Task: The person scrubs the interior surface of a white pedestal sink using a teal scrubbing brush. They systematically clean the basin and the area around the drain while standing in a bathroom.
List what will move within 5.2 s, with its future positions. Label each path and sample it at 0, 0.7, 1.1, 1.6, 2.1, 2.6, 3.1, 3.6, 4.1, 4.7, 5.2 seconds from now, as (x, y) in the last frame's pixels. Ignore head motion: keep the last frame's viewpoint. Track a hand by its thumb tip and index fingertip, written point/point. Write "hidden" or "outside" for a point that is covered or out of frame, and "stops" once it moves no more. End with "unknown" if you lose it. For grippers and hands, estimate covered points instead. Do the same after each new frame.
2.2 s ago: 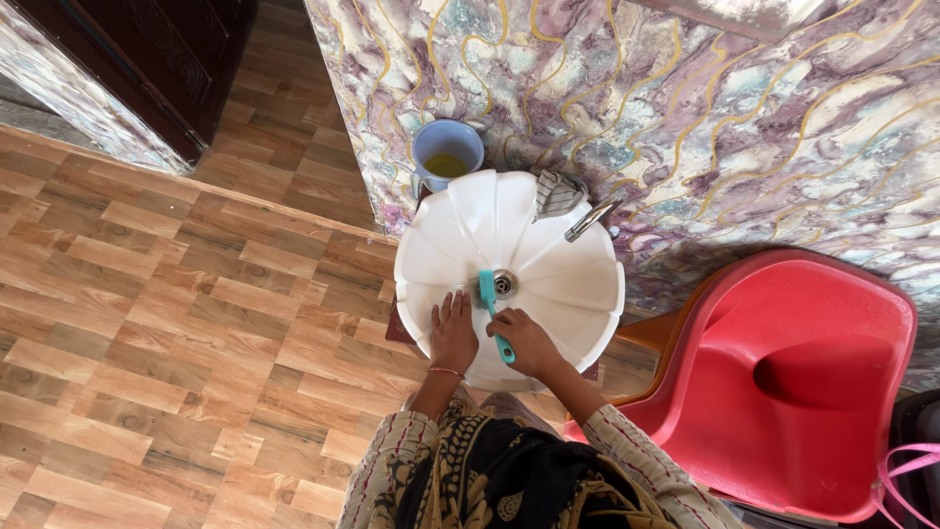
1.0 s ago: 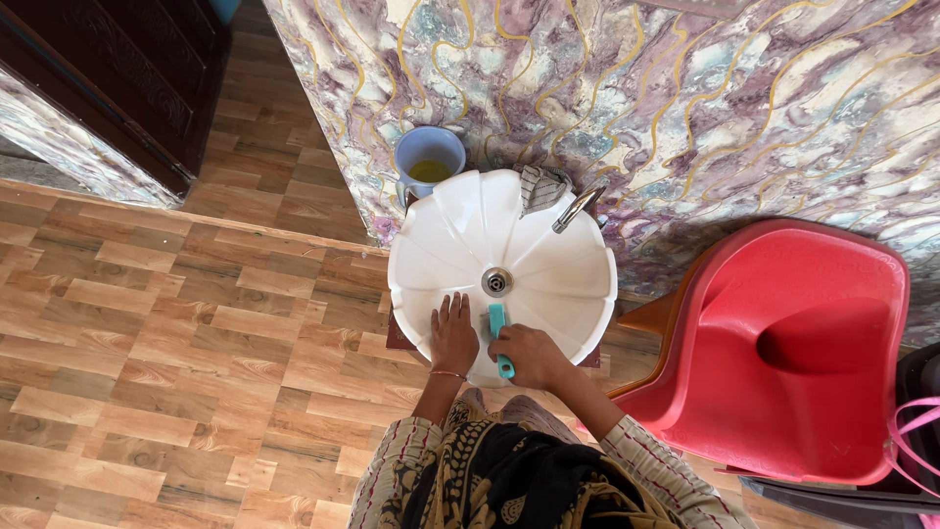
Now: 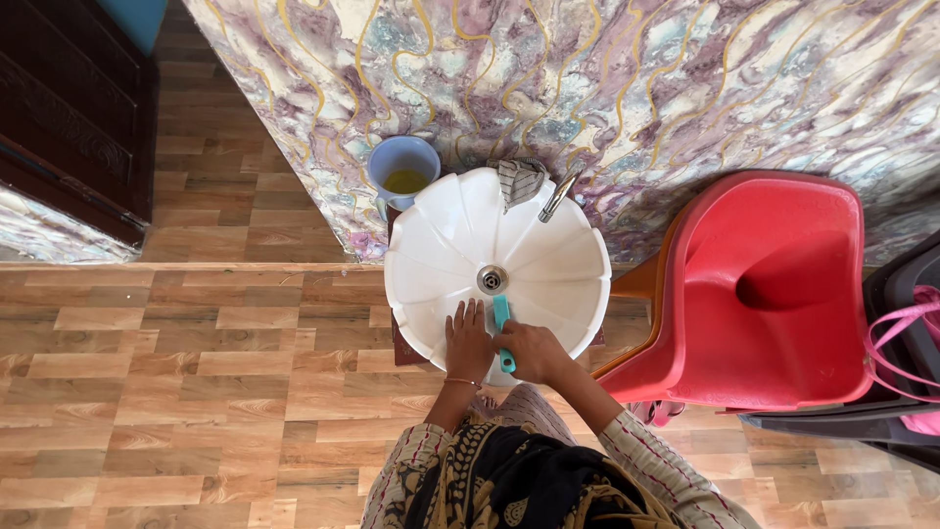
teal scrubbing brush: (504, 331) (501, 339) (513, 323) (520, 326) (526, 308) (533, 298) (534, 287) (540, 295) (541, 317) (528, 297) (527, 309)
right hand: (510, 361)/(500, 352) (496, 367)/(494, 354) (512, 353)/(503, 341) (519, 356)/(512, 347) (529, 342)/(517, 330) (536, 330)/(525, 320) (543, 320)/(531, 310) (555, 324)/(540, 315) (556, 342)/(545, 338) (545, 325)/(531, 318) (544, 331)/(529, 327)

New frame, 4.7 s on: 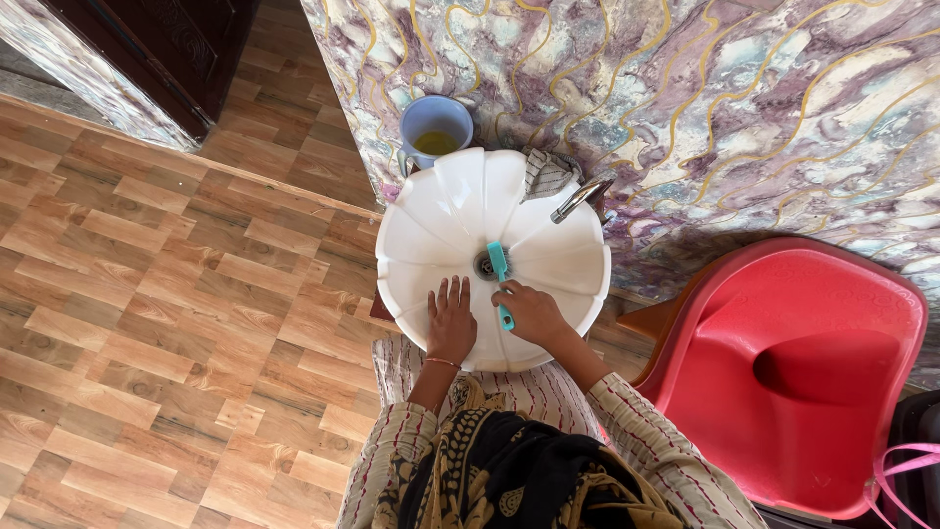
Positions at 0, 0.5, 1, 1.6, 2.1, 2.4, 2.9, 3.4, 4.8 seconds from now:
teal scrubbing brush: (502, 284) (496, 293) (496, 303) (487, 301) (479, 295) (497, 300) (490, 295) (484, 294) (483, 277)
right hand: (510, 316)/(499, 304) (505, 321)/(492, 311) (505, 326)/(492, 319) (504, 329)/(487, 319) (499, 332)/(479, 317) (516, 336)/(497, 321) (512, 330)/(491, 317) (502, 329)/(485, 315) (497, 316)/(482, 300)

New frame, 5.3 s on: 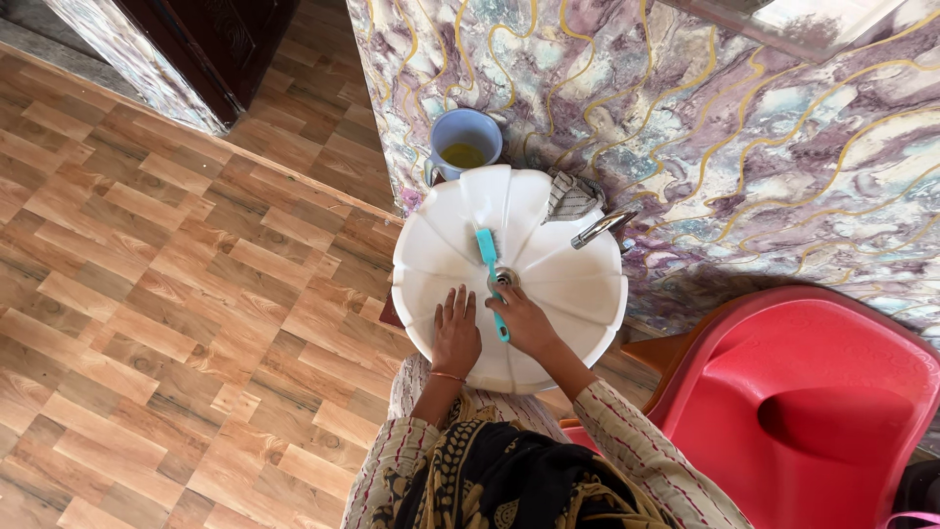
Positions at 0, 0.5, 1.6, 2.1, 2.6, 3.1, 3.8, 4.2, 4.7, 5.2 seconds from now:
teal scrubbing brush: (493, 282) (495, 285) (505, 301) (499, 311) (492, 319) (484, 309) (473, 303) stops
left hand: (471, 325)/(470, 292) (473, 328)/(470, 294) (473, 324)/(470, 291) (475, 318)/(468, 288) (469, 309)/(476, 279) (473, 318)/(481, 280) (467, 312)/(479, 281) (468, 307)/(476, 276) (460, 315)/(473, 277) (462, 307)/(474, 276)
right hand: (504, 321)/(490, 305) (507, 322)/(492, 305) (513, 339)/(499, 323) (507, 341)/(494, 328) (497, 348)/(485, 336) (478, 334)/(471, 322) (467, 325)/(463, 312) (466, 322)/(463, 309) (459, 332)/(455, 323) (453, 329)/(454, 310)

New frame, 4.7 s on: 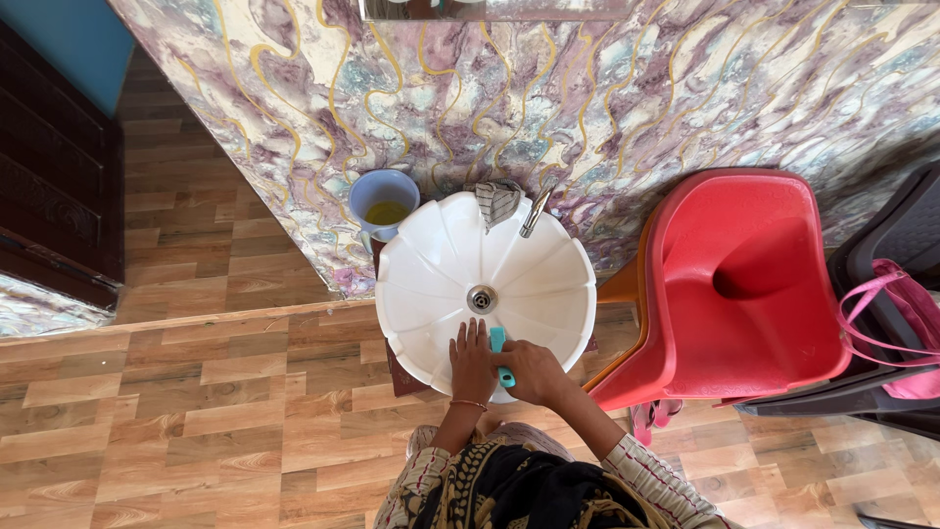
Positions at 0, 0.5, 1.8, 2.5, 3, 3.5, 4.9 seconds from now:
teal scrubbing brush: (501, 357) (499, 353) (513, 336) (507, 357) (514, 335) (519, 325) (532, 311)
right hand: (509, 380)/(500, 375) (501, 381)/(491, 363) (514, 367)/(504, 353) (510, 388)/(500, 374) (514, 365)/(504, 353) (517, 355)/(509, 345) (543, 338)/(531, 331)

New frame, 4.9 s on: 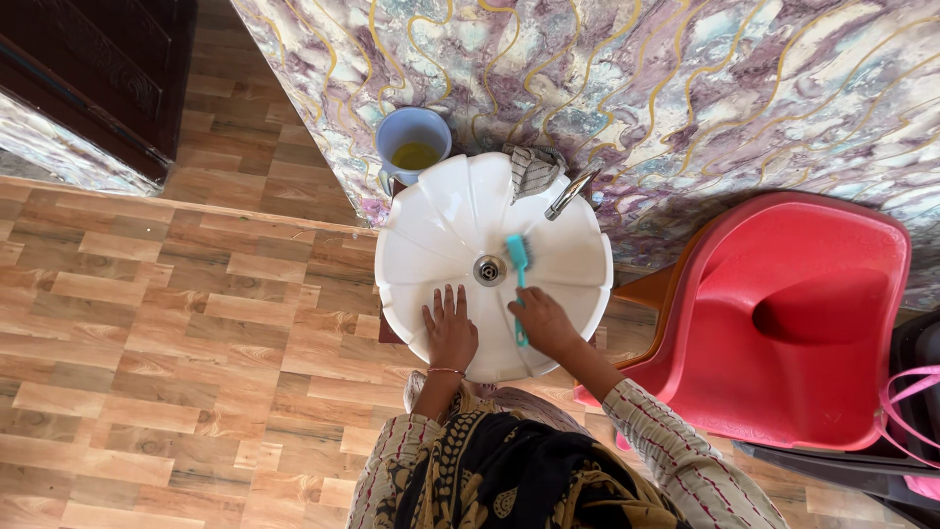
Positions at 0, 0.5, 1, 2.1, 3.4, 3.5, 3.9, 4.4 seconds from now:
teal scrubbing brush: (521, 288) (504, 298) (501, 277) (475, 258) (509, 294) (501, 308) (498, 303) (481, 310)
left hand: (468, 323)/(459, 286) (471, 325)/(460, 288) (467, 325)/(460, 291) (470, 330)/(460, 295) (466, 328)/(456, 293) (467, 330)/(460, 294) (468, 323)/(465, 289) (466, 324)/(488, 293)
right hand: (524, 318)/(514, 307) (522, 337)/(505, 322) (512, 309)/(498, 298) (493, 292)/(478, 279) (523, 331)/(507, 314) (509, 340)/(496, 328) (490, 337)/(487, 319) (465, 330)/(465, 314)

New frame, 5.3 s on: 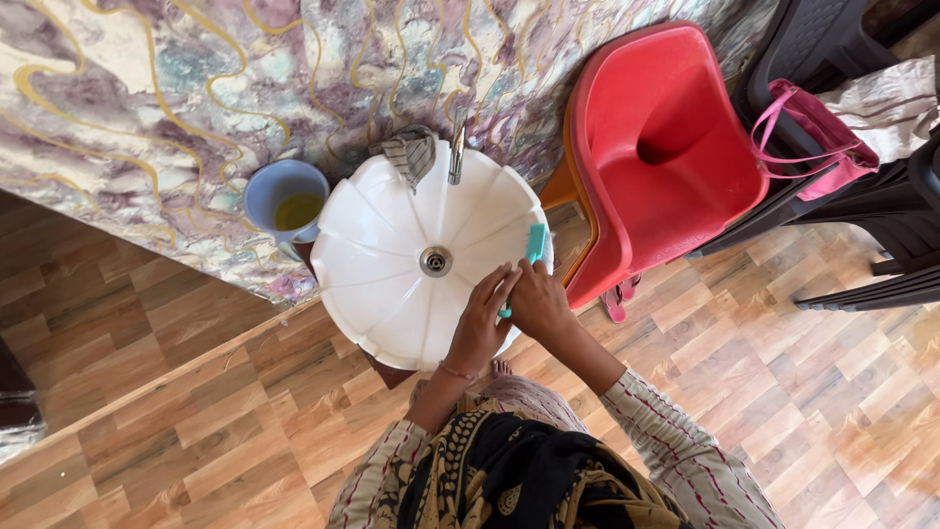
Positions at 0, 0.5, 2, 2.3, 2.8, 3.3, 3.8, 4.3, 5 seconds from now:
teal scrubbing brush: (526, 267) (560, 252) (558, 248) (543, 258) (515, 287) (495, 307) (470, 314) (463, 321) (442, 319)
left hand: (511, 315)/(518, 270) (560, 310)/(564, 291) (571, 306)/(568, 303) (548, 314)/(541, 309) (492, 338)/(485, 329) (472, 352)/(466, 340) (469, 339)/(465, 326) (470, 351)/(462, 336) (472, 346)/(465, 336)
right hand: (513, 302)/(517, 282) (553, 283)/(549, 268) (558, 285)/(553, 271) (537, 291)/(537, 281) (498, 316)/(503, 307) (482, 335)/(486, 329) (470, 331)/(467, 324) (470, 341)/(467, 330) (461, 338)/(455, 324)

